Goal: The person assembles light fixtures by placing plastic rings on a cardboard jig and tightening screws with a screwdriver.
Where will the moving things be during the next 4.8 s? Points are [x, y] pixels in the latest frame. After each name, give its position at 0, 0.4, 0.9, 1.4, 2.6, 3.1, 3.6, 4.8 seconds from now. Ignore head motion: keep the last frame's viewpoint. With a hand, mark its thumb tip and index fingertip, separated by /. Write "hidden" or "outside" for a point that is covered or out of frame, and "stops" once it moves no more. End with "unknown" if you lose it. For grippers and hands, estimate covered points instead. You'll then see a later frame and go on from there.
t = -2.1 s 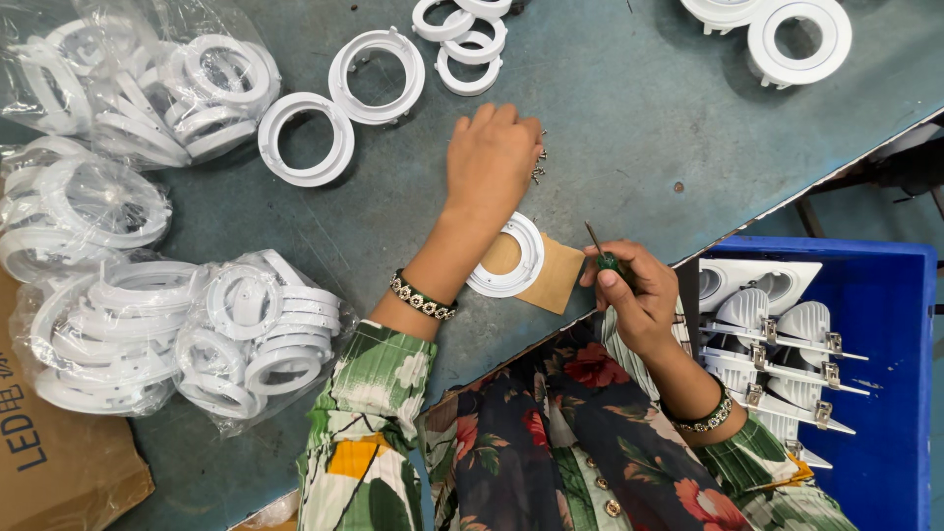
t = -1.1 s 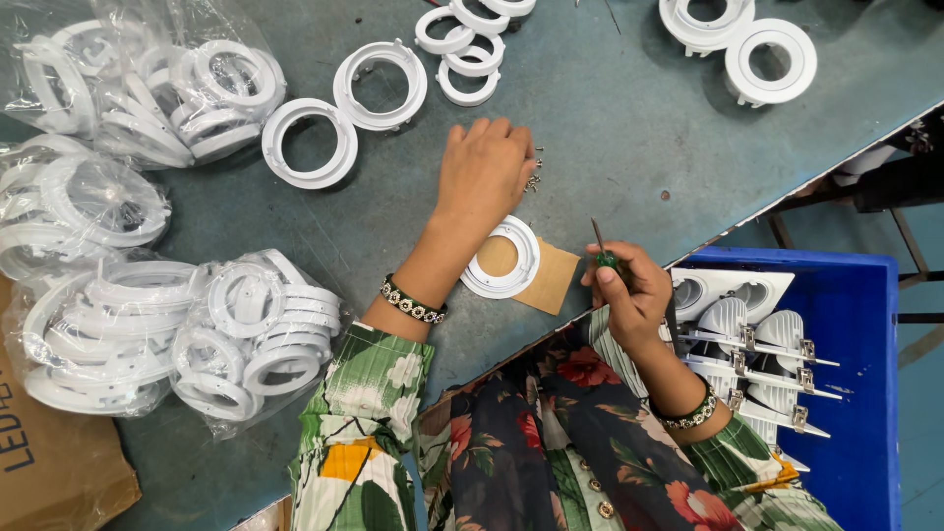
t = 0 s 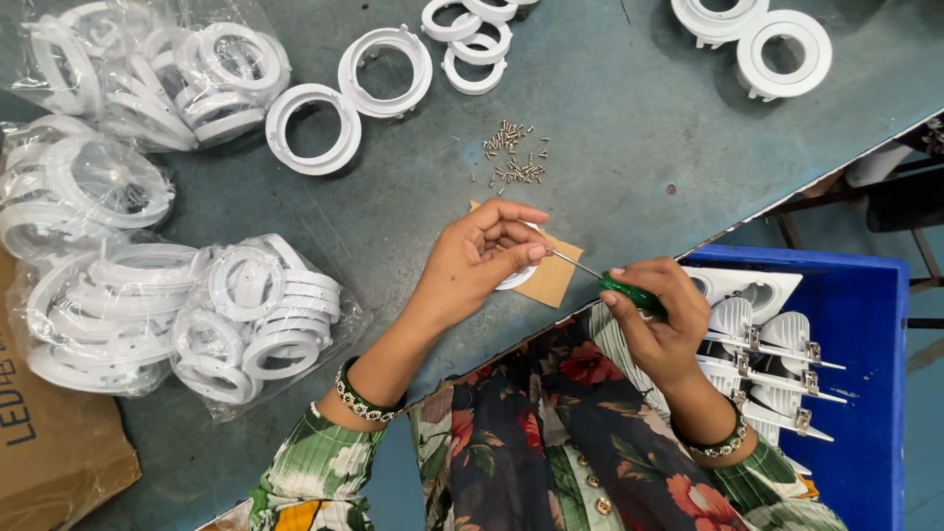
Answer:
green-handled screwdriver: [611, 283] [609, 293] [612, 296] [610, 304] [607, 315] [605, 314] [606, 311] [612, 326]
white plastic fixture ring: [499, 248] [499, 248] [499, 248] [501, 251] [522, 263] [525, 266] [522, 269] [523, 273]
small metal screw: [547, 249] [546, 264] [546, 273] [559, 282] [558, 289] [561, 290] [560, 292] [569, 308]
left hand: [540, 248]/[545, 219] [542, 264]/[543, 229] [546, 278]/[553, 239] [523, 298]/[519, 258] [542, 295]/[546, 269] [544, 298]/[549, 272] [540, 300]/[543, 270] [527, 296]/[533, 274]
right hand: [606, 290]/[624, 277] [603, 301]/[620, 286] [606, 302]/[616, 287] [610, 313]/[618, 295] [605, 323]/[614, 307] [603, 324]/[612, 306] [605, 318]/[616, 302] [613, 333]/[615, 335]

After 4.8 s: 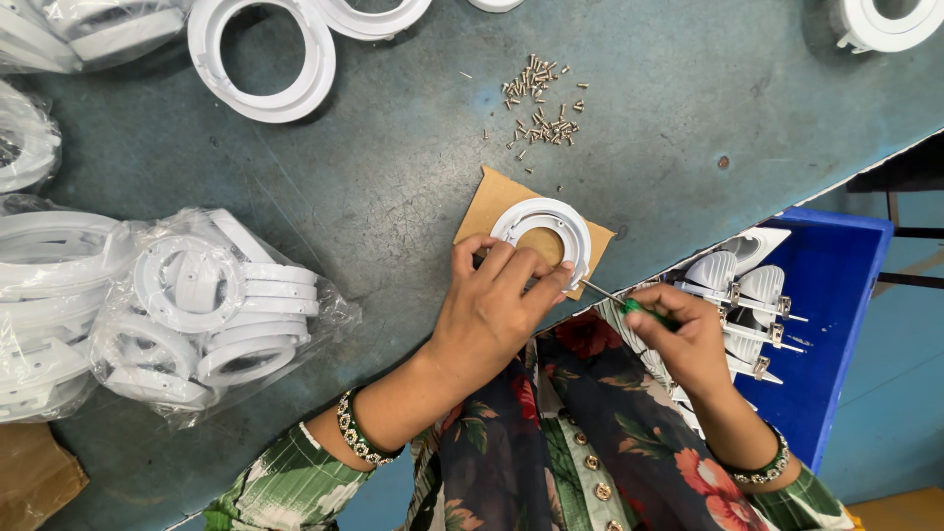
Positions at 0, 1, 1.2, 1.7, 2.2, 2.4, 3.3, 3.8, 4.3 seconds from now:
white plastic fixture ring: [540, 246] [538, 248] [536, 248] [537, 248] [538, 247] [538, 248] [534, 247] [532, 237] [522, 253]
left hand: [557, 296]/[568, 270] [556, 301]/[567, 271] [554, 301]/[565, 271] [554, 304]/[565, 271] [555, 304]/[565, 272] [556, 305]/[567, 272] [554, 301]/[564, 270] [494, 287]/[523, 268] [551, 299]/[553, 222]
right hand: [631, 314]/[632, 314] [632, 309]/[631, 315] [620, 314]/[636, 305] [619, 314]/[636, 305] [622, 308]/[633, 303] [618, 311]/[629, 307] [619, 306]/[620, 311] [634, 298]/[613, 325] [629, 303]/[608, 319]

